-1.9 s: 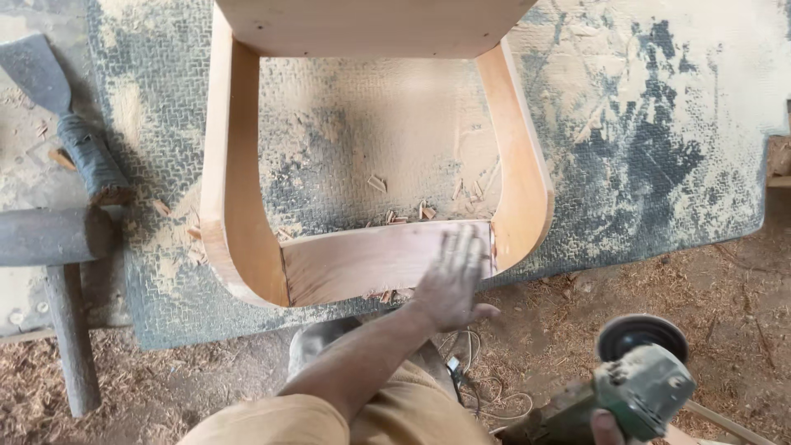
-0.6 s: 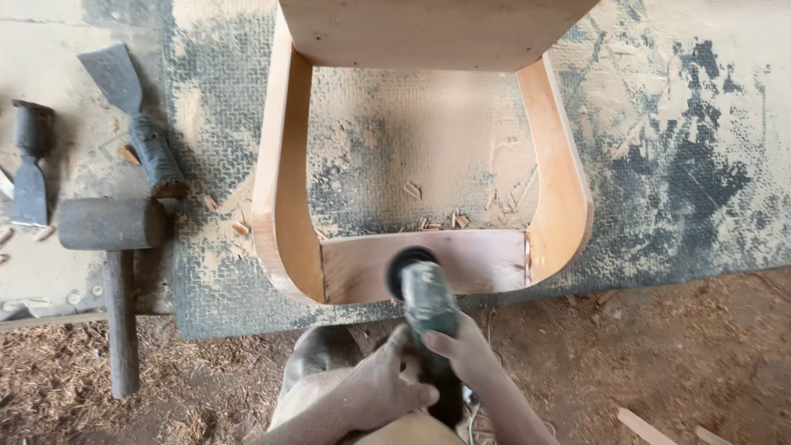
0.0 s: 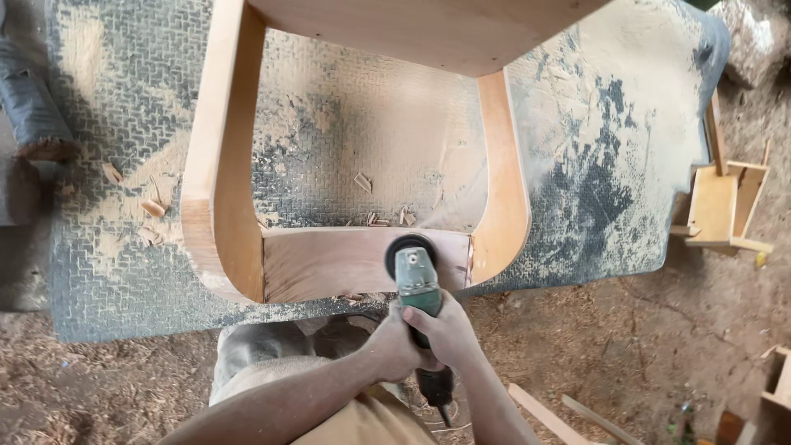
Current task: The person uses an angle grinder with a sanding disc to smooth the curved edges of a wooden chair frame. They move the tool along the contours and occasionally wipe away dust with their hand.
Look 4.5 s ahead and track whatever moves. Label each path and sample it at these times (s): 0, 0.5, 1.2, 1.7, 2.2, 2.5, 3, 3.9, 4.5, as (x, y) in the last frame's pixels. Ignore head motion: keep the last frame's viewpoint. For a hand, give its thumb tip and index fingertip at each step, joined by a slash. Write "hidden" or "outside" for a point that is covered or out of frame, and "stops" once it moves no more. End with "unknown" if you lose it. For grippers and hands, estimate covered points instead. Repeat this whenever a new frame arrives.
green angle grinder with sanding disc: (421, 303) (469, 320) (400, 300) (465, 318) (391, 316) (355, 311) (445, 319) (366, 324) (442, 324)
left hand: (441, 366)/(412, 309) (467, 389)/(488, 343) (423, 353)/(404, 308) (471, 373)/(476, 326) (414, 363)/(394, 324) (383, 354)/(357, 318) (458, 370)/(456, 327) (390, 365)/(371, 325) (452, 372)/(460, 346)
right hand: (406, 312)/(418, 296) (451, 324)/(474, 319) (388, 315)/(397, 293) (444, 323)/(464, 315) (382, 334)/(380, 305) (345, 331)/(346, 300) (425, 328)/(441, 314) (355, 341)/(356, 308) (424, 333)/(441, 319)

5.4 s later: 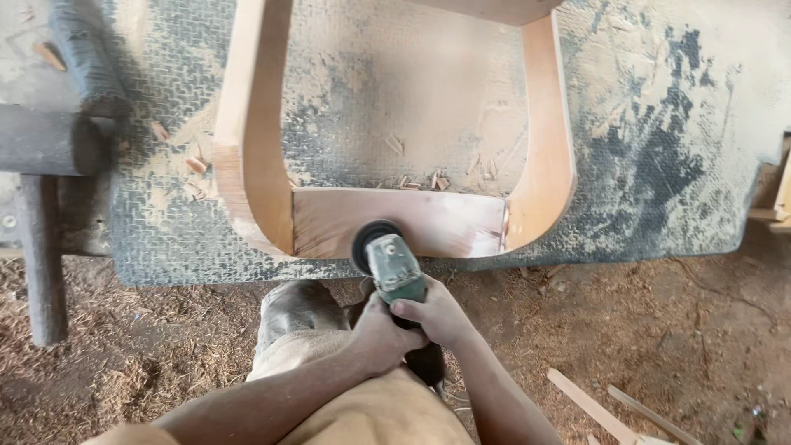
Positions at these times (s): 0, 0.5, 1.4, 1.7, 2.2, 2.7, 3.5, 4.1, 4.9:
green angle grinder with sanding disc: (405, 294) (470, 303) (421, 272) (482, 284) (469, 282) (475, 271) (452, 268) (474, 263) (540, 321)
left hand: (426, 335)/(410, 295) (480, 355)/(480, 314) (444, 310)/(422, 273) (492, 333)/(498, 303) (478, 329)/(481, 291) (489, 318)/(481, 280) (466, 316)/(445, 273) (483, 306)/(482, 276) (485, 273)/(464, 210)
right hand: (392, 309)/(390, 284) (450, 311)/(467, 297) (404, 284)/(411, 259) (461, 286)/(479, 274) (451, 284)/(463, 272) (456, 272)/(471, 261) (434, 275)/(446, 257) (456, 265)/(470, 253) (519, 317)/(532, 309)

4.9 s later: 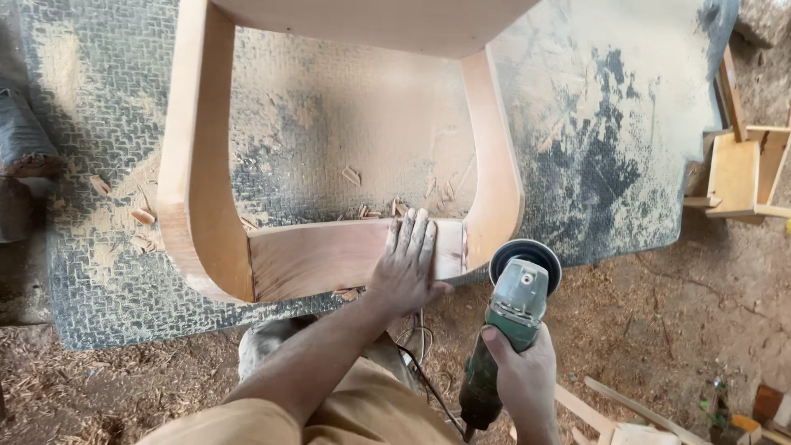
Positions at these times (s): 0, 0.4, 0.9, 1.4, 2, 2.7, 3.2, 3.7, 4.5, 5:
green angle grinder with sanding disc: (509, 329) (510, 349) (499, 353) (473, 350) (400, 327) (432, 305) (470, 313) (367, 313) (463, 320) (486, 361)
left hand: (452, 286)/(424, 225) (389, 297)/(381, 240) (402, 311)/(411, 255) (389, 298)/(390, 238) (354, 368)/(332, 310) (449, 357)/(447, 315) (466, 370)/(482, 349) (395, 353)/(368, 317) (452, 370)/(454, 322) (433, 275)/(413, 207)
right hand: (487, 328)/(500, 317) (490, 354)/(499, 344) (486, 356)/(485, 343) (461, 353)/(464, 346) (389, 335)/(393, 312) (416, 311)/(432, 296) (451, 318)/(480, 313) (356, 331)/(357, 299) (443, 325)/(468, 318) (470, 366)/(479, 356)

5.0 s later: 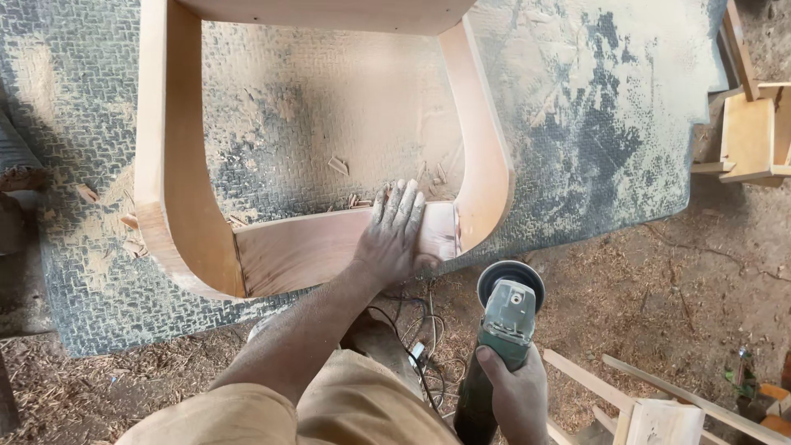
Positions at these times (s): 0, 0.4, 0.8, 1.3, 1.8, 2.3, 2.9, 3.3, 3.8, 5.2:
green angle grinder with sanding disc: (501, 346) (492, 346) (460, 350) (465, 350) (400, 324) (343, 313) (450, 309) (436, 308) (357, 319) (399, 298)
left hand: (441, 263)/(415, 196) (413, 287)/(409, 224) (400, 345)/(403, 287) (397, 304)/(400, 247) (363, 376)/(350, 323) (371, 362)/(339, 316) (449, 365)/(460, 347) (440, 363)/(449, 338) (377, 369)/(355, 323) (420, 346)/(403, 295)
right hand: (484, 353)/(494, 342) (478, 348)/(483, 338) (445, 356)/(456, 339) (450, 352)/(456, 340) (389, 330)/(391, 310) (329, 323)/(335, 296) (431, 314)/(457, 299) (420, 313)/(444, 295) (347, 327)/(343, 307) (385, 303)/(395, 288)

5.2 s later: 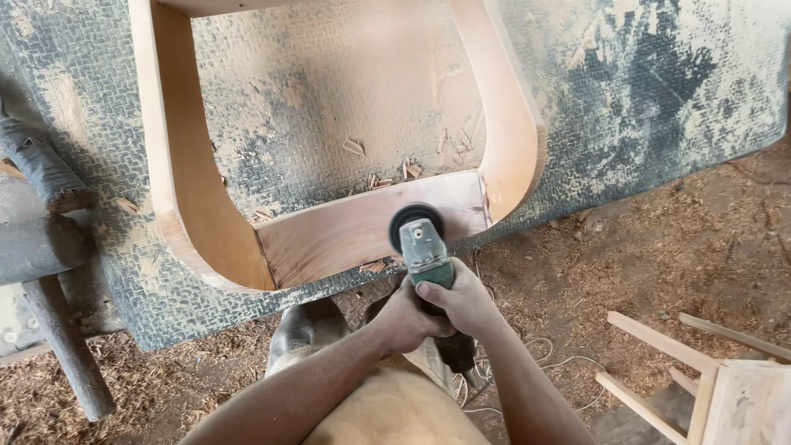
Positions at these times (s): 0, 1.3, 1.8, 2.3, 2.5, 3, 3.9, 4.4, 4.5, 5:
green angle grinder with sanding disc: (433, 281) (502, 274) (405, 271) (417, 271) (470, 270) (496, 256) (423, 261) (511, 247) (508, 247) (413, 256)
left hand: (456, 330)/(438, 276) (490, 329)/(505, 315) (427, 318)/(397, 280) (443, 321)/(438, 294) (488, 328)/(492, 305) (490, 306)/(507, 281) (448, 304)/(435, 269) (505, 301)/(523, 287) (500, 297)/(516, 281) (437, 297)/(397, 258)
right hand: (419, 286)/(430, 269) (476, 278)/(513, 271) (395, 276)/(398, 259) (403, 285)/(417, 262) (450, 279)/(475, 258) (474, 258)/(500, 244) (409, 269)/(422, 245) (487, 254)/(524, 248) (483, 252)/(516, 243) (405, 255)/(399, 239)

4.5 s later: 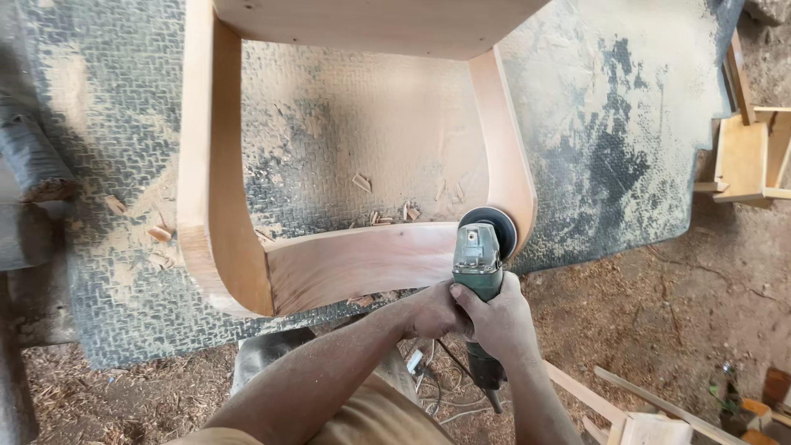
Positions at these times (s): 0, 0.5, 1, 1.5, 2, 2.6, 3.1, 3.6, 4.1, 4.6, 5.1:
green angle grinder with sanding disc: (478, 286) (388, 286) (333, 287) (250, 309) (187, 290) (226, 345) (235, 313) (217, 317) (255, 348) (264, 339) (232, 305)
left hand: (467, 333)/(482, 318) (408, 328)/(370, 285) (362, 337)/(294, 271) (303, 375)/(195, 296) (235, 352)/(111, 277) (271, 408)/(163, 336) (273, 380)/(191, 316) (268, 382)/(163, 312) (300, 407)/(202, 336) (302, 415)/(208, 341) (280, 364)/(181, 295)
right hand: (457, 289)/(485, 282) (381, 284)/(374, 268) (354, 266)/(321, 264) (280, 277)/(231, 280) (220, 233)/(160, 247) (256, 296)/(205, 313) (266, 268)/(226, 272) (253, 264)/(203, 269) (286, 301)/(239, 305) (299, 293)/(259, 293) (265, 252)/(215, 255)

